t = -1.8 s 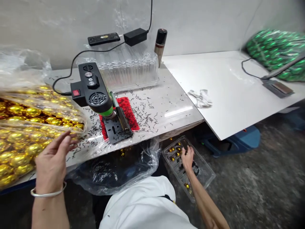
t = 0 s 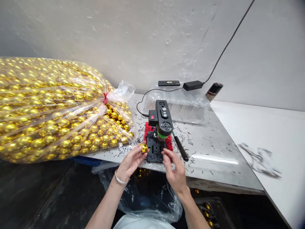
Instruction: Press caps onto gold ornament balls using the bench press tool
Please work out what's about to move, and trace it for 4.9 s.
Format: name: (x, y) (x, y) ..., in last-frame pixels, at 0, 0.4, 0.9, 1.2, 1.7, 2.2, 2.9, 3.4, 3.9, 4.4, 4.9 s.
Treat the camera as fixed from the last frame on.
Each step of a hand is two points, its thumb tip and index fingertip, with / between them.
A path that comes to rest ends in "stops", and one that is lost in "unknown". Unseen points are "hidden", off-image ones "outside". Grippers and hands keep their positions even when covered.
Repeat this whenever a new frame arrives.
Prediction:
black press lever handle: (181, 148) (181, 148) (181, 148) (181, 148) (182, 154) (173, 160) (182, 153) (179, 156) stops
gold ornament ball: (144, 148) (150, 151) (150, 146) (155, 144) (157, 146) (157, 146) (155, 148) hidden hidden hidden hidden
gold ornament ball: hidden hidden hidden hidden hidden hidden hidden hidden (124, 123) (137, 141) (139, 145)
left hand: (143, 146)/(145, 143) (147, 149)/(150, 146) (152, 146)/(150, 143) (157, 147)/(154, 141) (158, 149)/(157, 143) (159, 150)/(158, 143) (156, 153)/(155, 146) (134, 135)/(135, 134) (129, 123)/(127, 119) (133, 138)/(140, 136) (139, 140)/(141, 138)
right hand: (165, 158)/(163, 150) (152, 163)/(149, 155) (171, 160)/(167, 155) (178, 160)/(173, 155) (173, 152)/(169, 148) (169, 160)/(166, 161) (178, 145)/(173, 153) (177, 148)/(170, 154) (176, 149)/(170, 156) stops

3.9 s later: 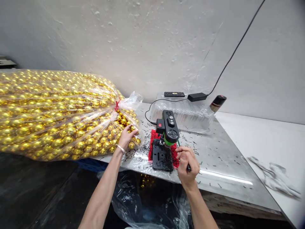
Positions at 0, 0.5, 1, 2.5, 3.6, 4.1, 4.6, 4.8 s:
black press lever handle: (186, 163) (186, 164) (186, 163) (186, 163) (188, 154) stops
gold ornament ball: (132, 128) (144, 147) (146, 151) (152, 150) (211, 227) hidden hidden hidden
gold ornament ball: hidden hidden hidden hidden hidden hidden (135, 131) (141, 138)
left hand: (137, 129)/(135, 125) (140, 144)/(147, 142) (146, 146)/(148, 144) (151, 151)/(150, 149) (152, 159)/(151, 158) (133, 138)/(131, 134) (138, 132)/(136, 129) (142, 138)/(142, 134)
right hand: (183, 155)/(177, 161) (183, 155)/(177, 161) (183, 156)/(177, 162) (182, 156)/(177, 161) (204, 222)/(209, 220) unknown

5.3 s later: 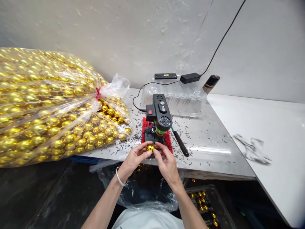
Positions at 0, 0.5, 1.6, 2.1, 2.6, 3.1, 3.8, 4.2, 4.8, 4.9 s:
black press lever handle: (181, 144) (181, 144) (182, 148) (173, 153) (177, 153) (179, 151) (178, 151) (178, 152) (177, 153) (174, 154)
gold ornament ball: (150, 148) (149, 150) (156, 141) (156, 141) (156, 142) (148, 180) hidden hidden hidden hidden
gold ornament ball: hidden hidden hidden hidden hidden hidden (127, 131) (151, 141) (156, 141) (156, 142)
left hand: (152, 152)/(153, 143) (150, 149)/(151, 143) (159, 145)/(157, 138) (159, 145)/(157, 138) (159, 144)/(157, 137) (146, 157)/(144, 147) (129, 131)/(130, 125) (154, 143)/(153, 137) (158, 145)/(156, 138) (158, 145)/(156, 138)
right hand: (155, 150)/(154, 144) (156, 153)/(153, 152) (174, 150)/(177, 138) (168, 150)/(166, 153) (174, 144)/(170, 151) (174, 142)/(171, 151) (173, 141)/(171, 151) (173, 142)/(172, 151) (173, 144)/(169, 152) (171, 147)/(167, 153)

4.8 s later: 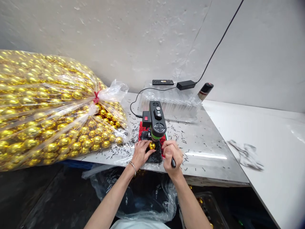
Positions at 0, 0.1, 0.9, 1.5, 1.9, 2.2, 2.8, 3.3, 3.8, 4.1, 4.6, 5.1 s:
black press lever handle: (172, 158) (169, 159) (176, 152) (176, 153) (175, 154) (175, 156) (174, 157) (170, 160) (165, 161) (175, 157) (172, 158) (171, 159)
gold ornament ball: hidden hidden hidden hidden (123, 124) (123, 140) (150, 145) (152, 146) (152, 147) (151, 153) hidden hidden
left hand: (154, 149)/(153, 142) (154, 150)/(152, 142) (153, 155)/(151, 147) (124, 130)/(127, 129) (127, 126)/(126, 123) (125, 139)/(126, 133) (152, 148)/(152, 141) (155, 149)/(152, 142) (154, 148)/(152, 142) (154, 157)/(152, 148) (126, 136)/(128, 132) (127, 127)/(125, 124)
right hand: (168, 149)/(163, 157) (166, 152)/(162, 157) (171, 142)/(167, 152) (172, 147)/(166, 149) (169, 147)/(165, 154) (169, 147)/(165, 153) (167, 149)/(165, 155) (167, 154)/(163, 159) (164, 157)/(159, 160) (171, 147)/(167, 157) (169, 150)/(166, 161) (168, 151)/(165, 161)

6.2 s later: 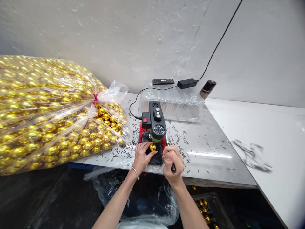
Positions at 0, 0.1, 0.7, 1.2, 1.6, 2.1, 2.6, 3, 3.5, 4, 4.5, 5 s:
black press lever handle: (172, 163) (172, 163) (165, 162) (174, 160) (173, 161) (172, 161) (173, 161) (173, 161) (169, 163) (174, 162) stops
gold ornament ball: (152, 147) (153, 147) (153, 147) (150, 175) hidden hidden hidden hidden hidden hidden hidden hidden
gold ornament ball: hidden hidden hidden hidden hidden (121, 133) (146, 146) (151, 146) (153, 147) (153, 147) (148, 186) hidden
left hand: (155, 150)/(153, 143) (155, 150)/(153, 143) (156, 150)/(153, 144) (155, 176)/(149, 160) (124, 134)/(124, 135) (123, 133)/(126, 129) (149, 146)/(144, 144) (153, 149)/(151, 141) (156, 150)/(154, 144) (156, 150)/(153, 143) (153, 190)/(151, 174) (129, 128)/(128, 130)
right hand: (167, 154)/(163, 162) (167, 155)/(163, 162) (164, 159)/(160, 163) (171, 149)/(165, 157) (169, 151)/(163, 159) (169, 152)/(163, 160) (169, 152)/(163, 159) (169, 152)/(164, 162) (166, 157)/(162, 163) (170, 153)/(166, 162) (171, 149)/(168, 162) (170, 151)/(167, 162)

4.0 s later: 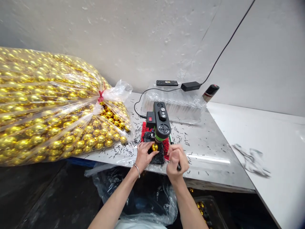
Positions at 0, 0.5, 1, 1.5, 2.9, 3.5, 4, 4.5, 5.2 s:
black press lever handle: (177, 162) (179, 159) (177, 160) (177, 160) (173, 163) (167, 163) (180, 159) (176, 160) (176, 161)
gold ornament ball: (155, 147) (149, 184) hidden hidden hidden hidden hidden hidden hidden
gold ornament ball: hidden hidden hidden (133, 144) (155, 147) (154, 147) (152, 172) hidden hidden
left hand: (158, 150)/(155, 143) (154, 188)/(152, 173) (131, 126)/(131, 128) (133, 144)/(134, 140) (156, 150)/(155, 144) (155, 149)/(155, 143) (156, 176)/(154, 164) (122, 125)/(124, 123) (136, 142)/(136, 139)
right hand: (174, 153)/(169, 161) (175, 149)/(172, 161) (173, 150)/(170, 161) (173, 151)/(168, 160) (170, 156)/(165, 162) (166, 159)/(162, 163) (174, 148)/(170, 156) (172, 150)/(167, 158) (171, 151)/(166, 159)

